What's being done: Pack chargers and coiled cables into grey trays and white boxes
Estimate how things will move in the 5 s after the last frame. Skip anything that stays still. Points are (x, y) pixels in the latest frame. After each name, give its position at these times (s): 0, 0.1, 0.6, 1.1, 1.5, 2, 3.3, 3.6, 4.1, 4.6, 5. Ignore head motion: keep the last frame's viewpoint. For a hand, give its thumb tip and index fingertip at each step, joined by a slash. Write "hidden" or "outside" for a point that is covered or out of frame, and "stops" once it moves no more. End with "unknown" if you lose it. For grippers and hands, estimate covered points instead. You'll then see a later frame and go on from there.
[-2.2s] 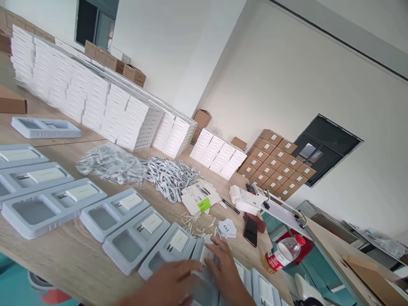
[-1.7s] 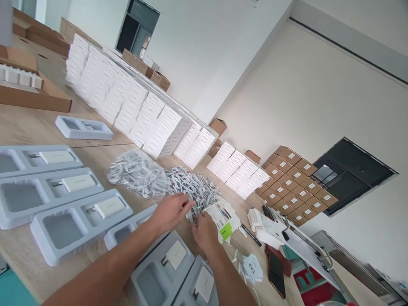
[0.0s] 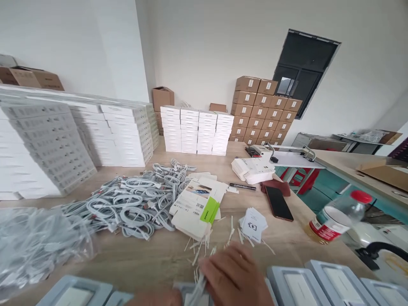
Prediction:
coiled white cable: (198, 291) (204, 289) (193, 251) (189, 250) (185, 248) (181, 250) (181, 246) (176, 242) (169, 257) (171, 261) (169, 267)
right hand: (210, 269)/(197, 263) (210, 271)/(196, 267) (212, 239)/(209, 245) (212, 244)/(212, 259) (190, 244)/(192, 251) (186, 246)/(188, 250) (191, 247)/(180, 246) (186, 255)/(191, 265) (173, 261)/(180, 266) (180, 255)/(176, 237) (173, 270)/(174, 267)

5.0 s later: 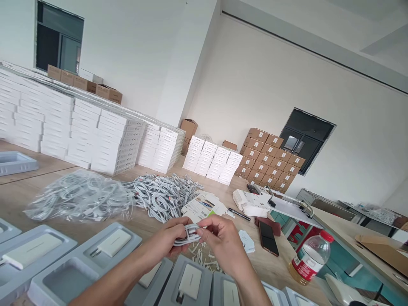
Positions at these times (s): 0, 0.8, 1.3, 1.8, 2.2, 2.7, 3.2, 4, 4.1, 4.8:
coiled white cable: (188, 235) outside outside outside stops
coiled white cable: hidden hidden hidden (177, 220) (187, 219) (194, 235) (196, 227) (195, 221) (196, 225) (194, 228)
left hand: (186, 236)/(190, 239) (185, 294)/(193, 264) (181, 300)/(185, 266) (185, 302)/(185, 274) (188, 220)/(187, 239) (198, 229)/(190, 243) (197, 232)/(194, 239) (192, 228)/(193, 230) (188, 230)/(193, 230) (194, 222)/(193, 228)
right hand: (198, 228)/(196, 229) outside outside (176, 224)/(176, 226) (184, 226)/(186, 233) (208, 232)/(202, 214) (210, 222)/(209, 230) (206, 224)/(205, 211) (209, 222)/(208, 207) (211, 221)/(203, 222)

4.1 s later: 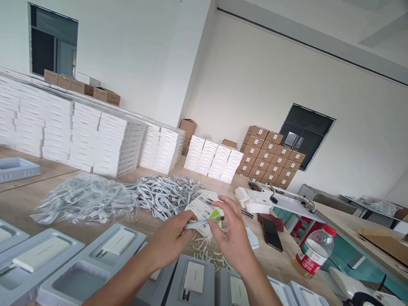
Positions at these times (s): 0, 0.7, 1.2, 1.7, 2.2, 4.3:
coiled white cable: (200, 223) (199, 226) (201, 220) (199, 215) (216, 240) hidden
left hand: (193, 227)/(198, 227) (198, 219)/(198, 225) (192, 217)/(200, 218) (196, 213)/(201, 214) (205, 231)/(209, 215) unknown
right hand: (213, 219)/(212, 205) (215, 218)/(207, 219) (210, 217)/(210, 223) (206, 218)/(210, 217) (224, 233)/(224, 233) (180, 219)/(179, 216)

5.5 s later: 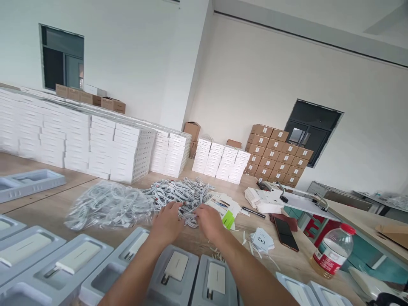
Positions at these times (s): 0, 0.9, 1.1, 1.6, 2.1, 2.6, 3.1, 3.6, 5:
coiled white cable: (188, 216) (218, 216) (220, 220) (216, 210) (215, 219) (211, 217) (213, 217) (213, 217) outside
left hand: (181, 216)/(183, 207) (216, 214)/(211, 226) (217, 215)/(208, 230) (210, 210)/(213, 212) (217, 222)/(217, 209) (208, 214)/(212, 214) (207, 214)/(212, 214) (207, 215)/(213, 221) (232, 240)/(231, 230)
right hand: (198, 217)/(195, 219) (233, 218)/(233, 223) (226, 211)/(227, 218) (221, 214)/(222, 213) (226, 226)/(221, 212) (223, 221)/(218, 218) (221, 214)/(222, 222) (219, 214)/(220, 219) outside

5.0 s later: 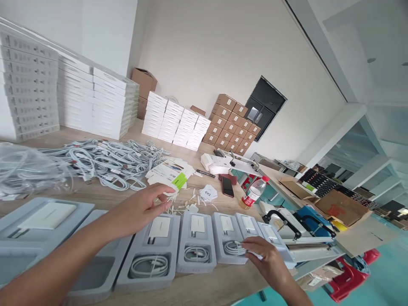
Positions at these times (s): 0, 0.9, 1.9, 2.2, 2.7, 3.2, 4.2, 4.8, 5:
coiled white cable: hidden hidden (135, 191) (138, 189) (150, 190) (153, 179) (158, 173) (151, 189) (151, 188)
left hand: (172, 201)/(174, 193) (127, 184)/(127, 179) unknown
right hand: (247, 250)/(241, 247) (237, 255)/(231, 247) (144, 193)/(145, 196) (139, 198)/(137, 201) (161, 183)/(156, 184) (169, 172)/(166, 177) (171, 177)/(167, 167) (162, 181)/(154, 180) (164, 179)/(159, 183)

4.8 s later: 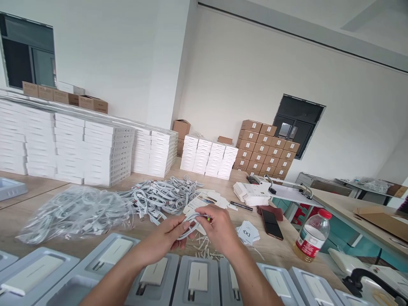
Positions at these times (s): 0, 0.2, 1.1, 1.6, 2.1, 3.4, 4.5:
coiled white cable: (191, 224) (190, 223) (190, 213) (193, 219) (345, 288) outside hidden
right hand: (200, 216)/(193, 215) (202, 214)/(197, 218) (196, 211)/(196, 217) (200, 214)/(198, 209) (345, 285)/(338, 278) outside (161, 227)/(161, 227)

